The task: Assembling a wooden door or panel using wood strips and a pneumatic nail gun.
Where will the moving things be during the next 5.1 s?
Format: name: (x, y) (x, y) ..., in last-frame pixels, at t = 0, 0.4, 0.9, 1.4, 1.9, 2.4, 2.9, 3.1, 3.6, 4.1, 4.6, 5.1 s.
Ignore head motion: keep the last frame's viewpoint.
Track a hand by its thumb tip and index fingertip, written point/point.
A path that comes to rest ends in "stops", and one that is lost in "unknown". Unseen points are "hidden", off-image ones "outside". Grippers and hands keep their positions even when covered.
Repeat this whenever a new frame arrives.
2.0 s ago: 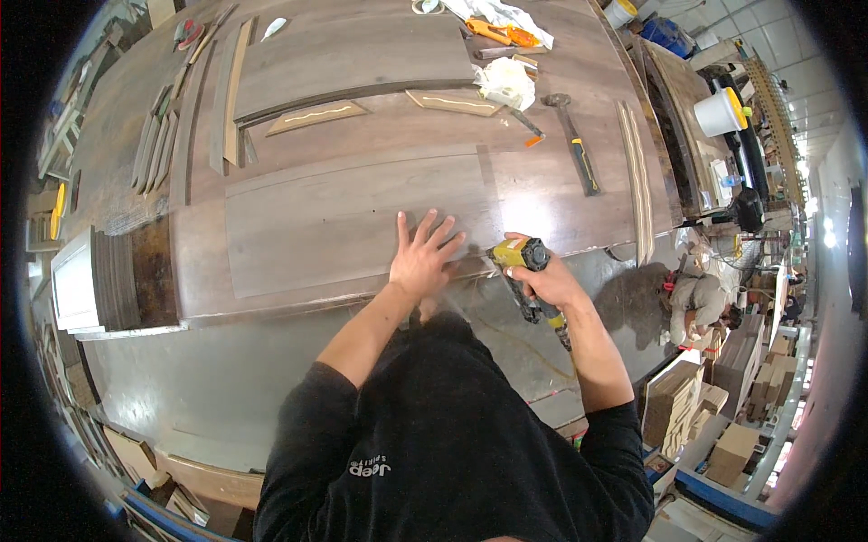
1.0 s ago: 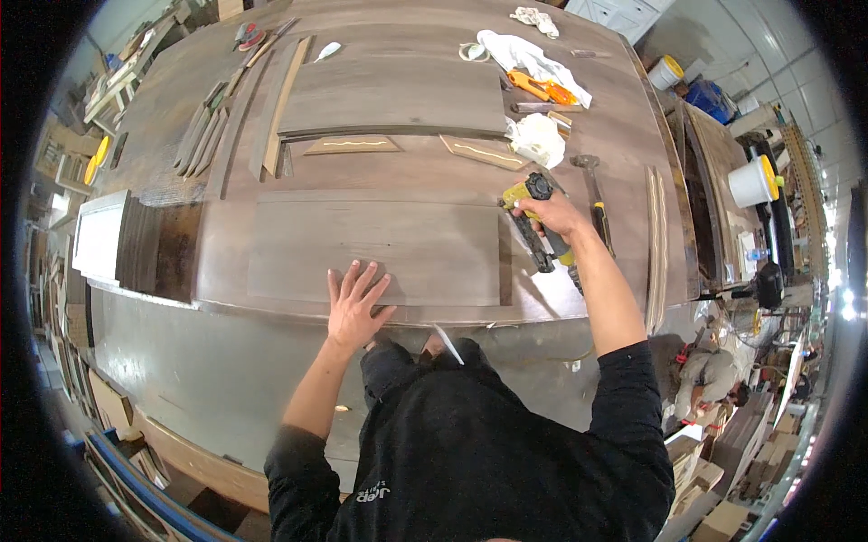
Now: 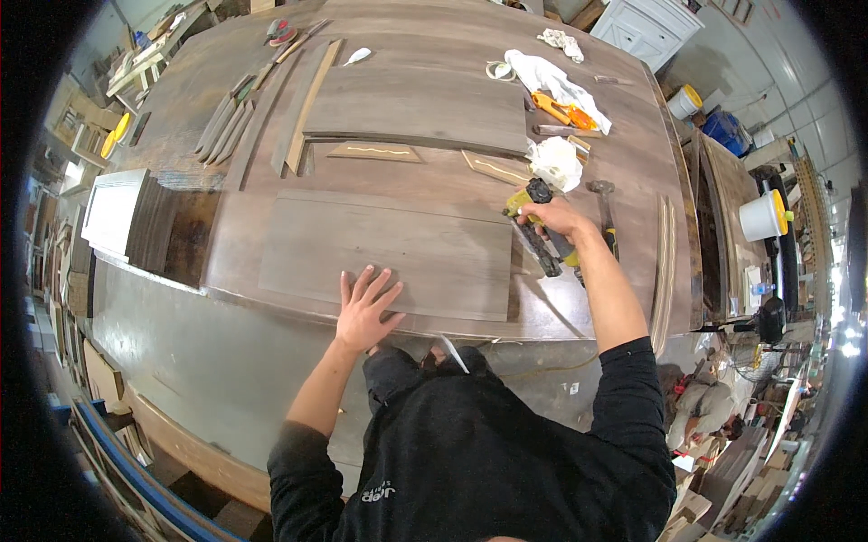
yellow pneumatic nail gun: (541, 228) (542, 237) (443, 317) (286, 290) (291, 289) (286, 278) (283, 280) (288, 259) (311, 196) stops
left hand: (400, 315)/(400, 283) (388, 315)/(388, 283) (287, 300)/(278, 272) (285, 275)/(282, 272) (287, 275)/(282, 272) (281, 293)/(275, 288) (281, 294)/(274, 292) (280, 285)/(274, 281) (299, 227)/(296, 223) stops
right hand: (522, 210)/(518, 204) (528, 224)/(526, 204) (430, 326)/(426, 281) (278, 307)/(276, 274) (287, 304)/(278, 270) (277, 294)/(277, 263) (277, 295)/(275, 263) (278, 272)/(281, 238) (292, 187)/(303, 175) (290, 188)/(299, 176) (291, 193)/(303, 177) (292, 185)/(302, 173)

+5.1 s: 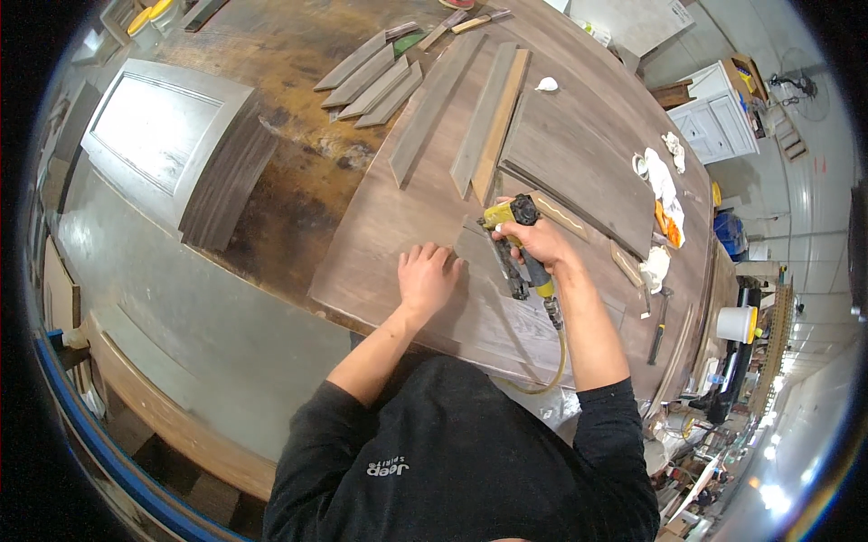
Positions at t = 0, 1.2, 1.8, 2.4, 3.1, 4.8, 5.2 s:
yellow pneumatic nail gun: (517, 240) (499, 275) (483, 305) (521, 376) (513, 383) (604, 382) (573, 298)
left hand: (457, 260)/(450, 249) (424, 334)/(425, 309) (426, 332)/(426, 309) (449, 343)/(469, 309) (451, 349)/(475, 316) (488, 300)/(502, 278) (492, 246)/(488, 228)
right hand: (501, 228)/(496, 207) (479, 273)/(472, 241) (464, 313)/(456, 276) (507, 382)/(514, 341) (499, 388)/(517, 352) (596, 378)/(606, 355) (558, 288)/(558, 262)

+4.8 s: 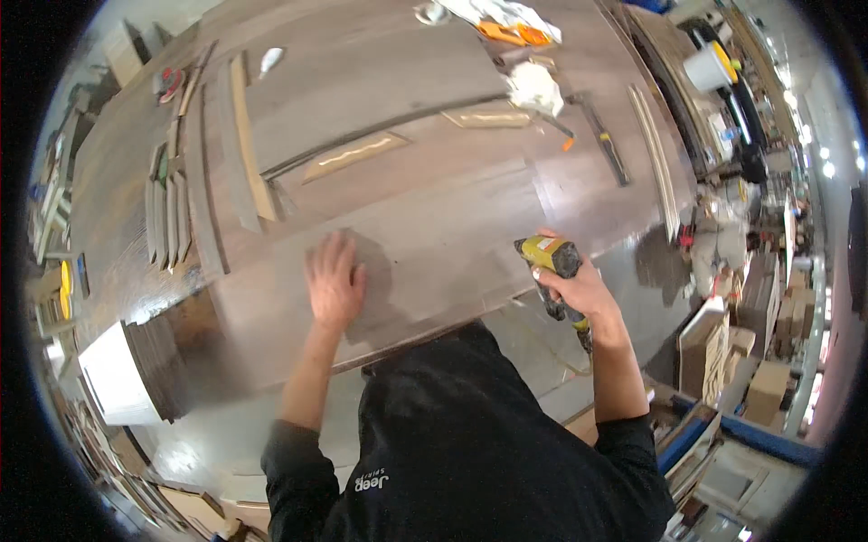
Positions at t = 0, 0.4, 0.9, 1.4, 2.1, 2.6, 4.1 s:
yellow pneumatic nail gun: (552, 272) (366, 236) (314, 237) (379, 223) (441, 207) (494, 194) (604, 245)
left hand: (372, 281)/(363, 255) (334, 237)/(318, 227) (324, 232)/(316, 228) (322, 232)/(314, 229) (318, 231)/(313, 230) (315, 231)/(309, 228) (301, 310)/(298, 311)
right hand: (534, 277)/(535, 238) (391, 235)/(384, 204) (359, 230)/(345, 202) (417, 208)/(408, 181) (453, 198)/(448, 177) (477, 184)/(477, 180) (560, 217)/(551, 201)

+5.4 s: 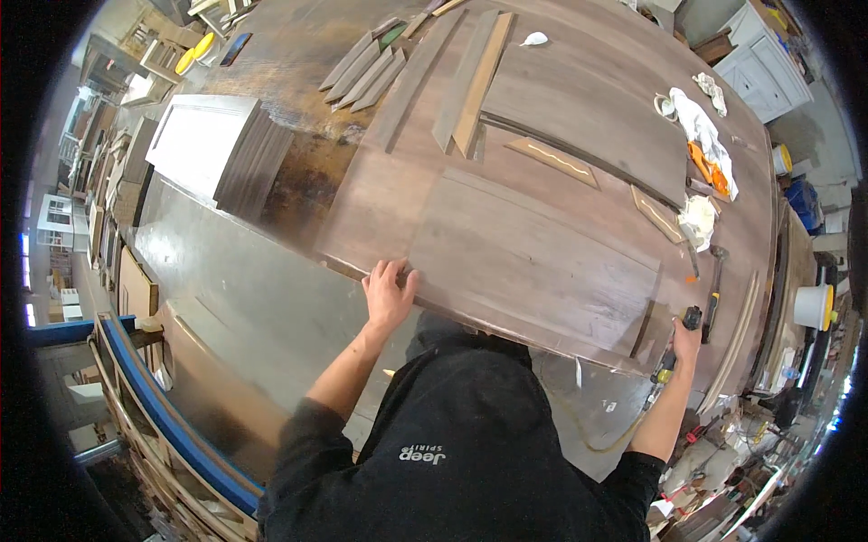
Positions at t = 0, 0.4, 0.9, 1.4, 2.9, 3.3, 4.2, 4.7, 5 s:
framed wooden cabinet door: (534, 263) (537, 264) (511, 249) (488, 281) (252, 163) (191, 137) (198, 130) stops
left hand: (415, 273)/(405, 259) (437, 227)/(426, 222) (387, 183)/(383, 182) (333, 209)/(323, 219) (252, 198)/(270, 193) (246, 217)/(286, 214) (428, 281)/(429, 261) (463, 278)/(465, 238) (478, 257)/(482, 220)
right hand: (674, 321)/(679, 317) (640, 297)/(657, 290) (656, 313)/(658, 307) (669, 349)/(663, 345) (370, 150)/(372, 146) (253, 110)/(254, 122) (528, 344)/(523, 342) (554, 352)/(553, 349) (632, 353)/(648, 349)

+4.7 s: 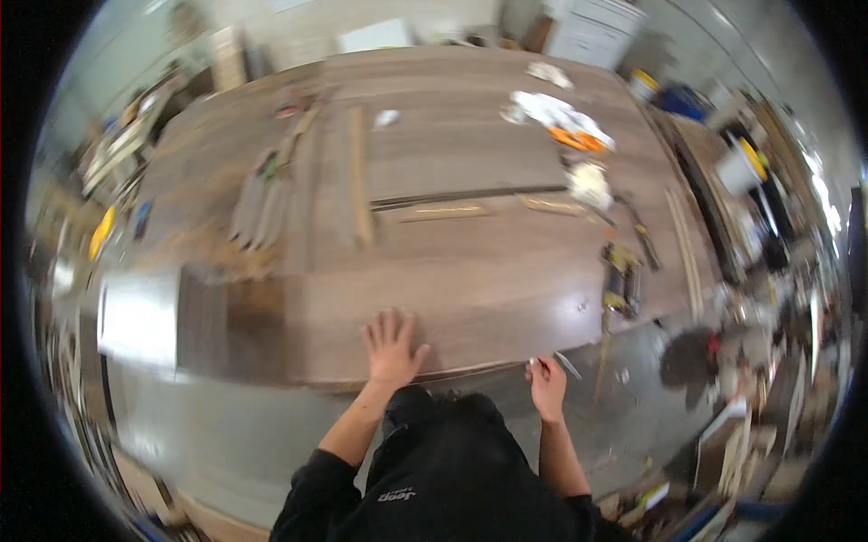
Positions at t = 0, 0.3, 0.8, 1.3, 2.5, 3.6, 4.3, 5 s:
flat wooden panel: (464, 156) (464, 156) (464, 156) (470, 179) (446, 319) (476, 332) stops
long mitered wood strip: (685, 251) (685, 251) (685, 251) (685, 251) (679, 255) (554, 281) (512, 280) (494, 284)
left hand: (424, 346)/(408, 313) (427, 323)/(414, 291) (391, 268)/(377, 249) (376, 215)/(358, 218) (346, 348)/(323, 332) (524, 275)/(560, 255) (464, 308)/(467, 279) (464, 301)/(461, 274)
right hand: (536, 359)/(534, 358) (602, 317)/(613, 305) (598, 246)/(608, 229) (555, 208)/(565, 199) (683, 318)/(694, 327) (628, 357)/(594, 349) (566, 273)/(573, 262) (568, 266)/(571, 258)

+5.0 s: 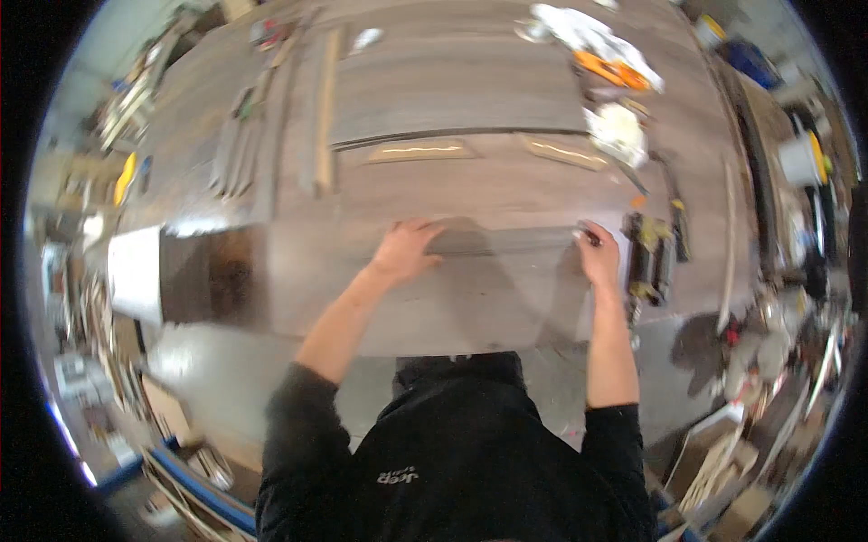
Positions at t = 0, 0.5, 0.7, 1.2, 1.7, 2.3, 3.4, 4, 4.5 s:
long mitered wood strip: (481, 241) (451, 243) (444, 246) (443, 246) (470, 249) hidden (470, 242) (465, 243) (468, 251)
short mitered wood strip: (564, 153) (564, 153) (564, 153) (563, 155) (593, 230) (519, 311) (560, 279) (560, 273) (563, 281)
left hand: (440, 260)/(441, 227) (336, 252)/(331, 243) (330, 251)/(325, 245) (311, 254)/(309, 247) (431, 266)/(435, 234) (475, 311)/(504, 291) (528, 250)/(532, 222) (526, 251)/(532, 223) (513, 249)/(521, 220)
right hand: (578, 234)/(586, 223) (594, 233)/(598, 227) (585, 236)/(590, 229) (573, 177)/(581, 154) (570, 251)/(591, 212) (493, 329)/(517, 306) (545, 283)/(573, 266) (545, 273)/(567, 258) (560, 273)/(580, 251)

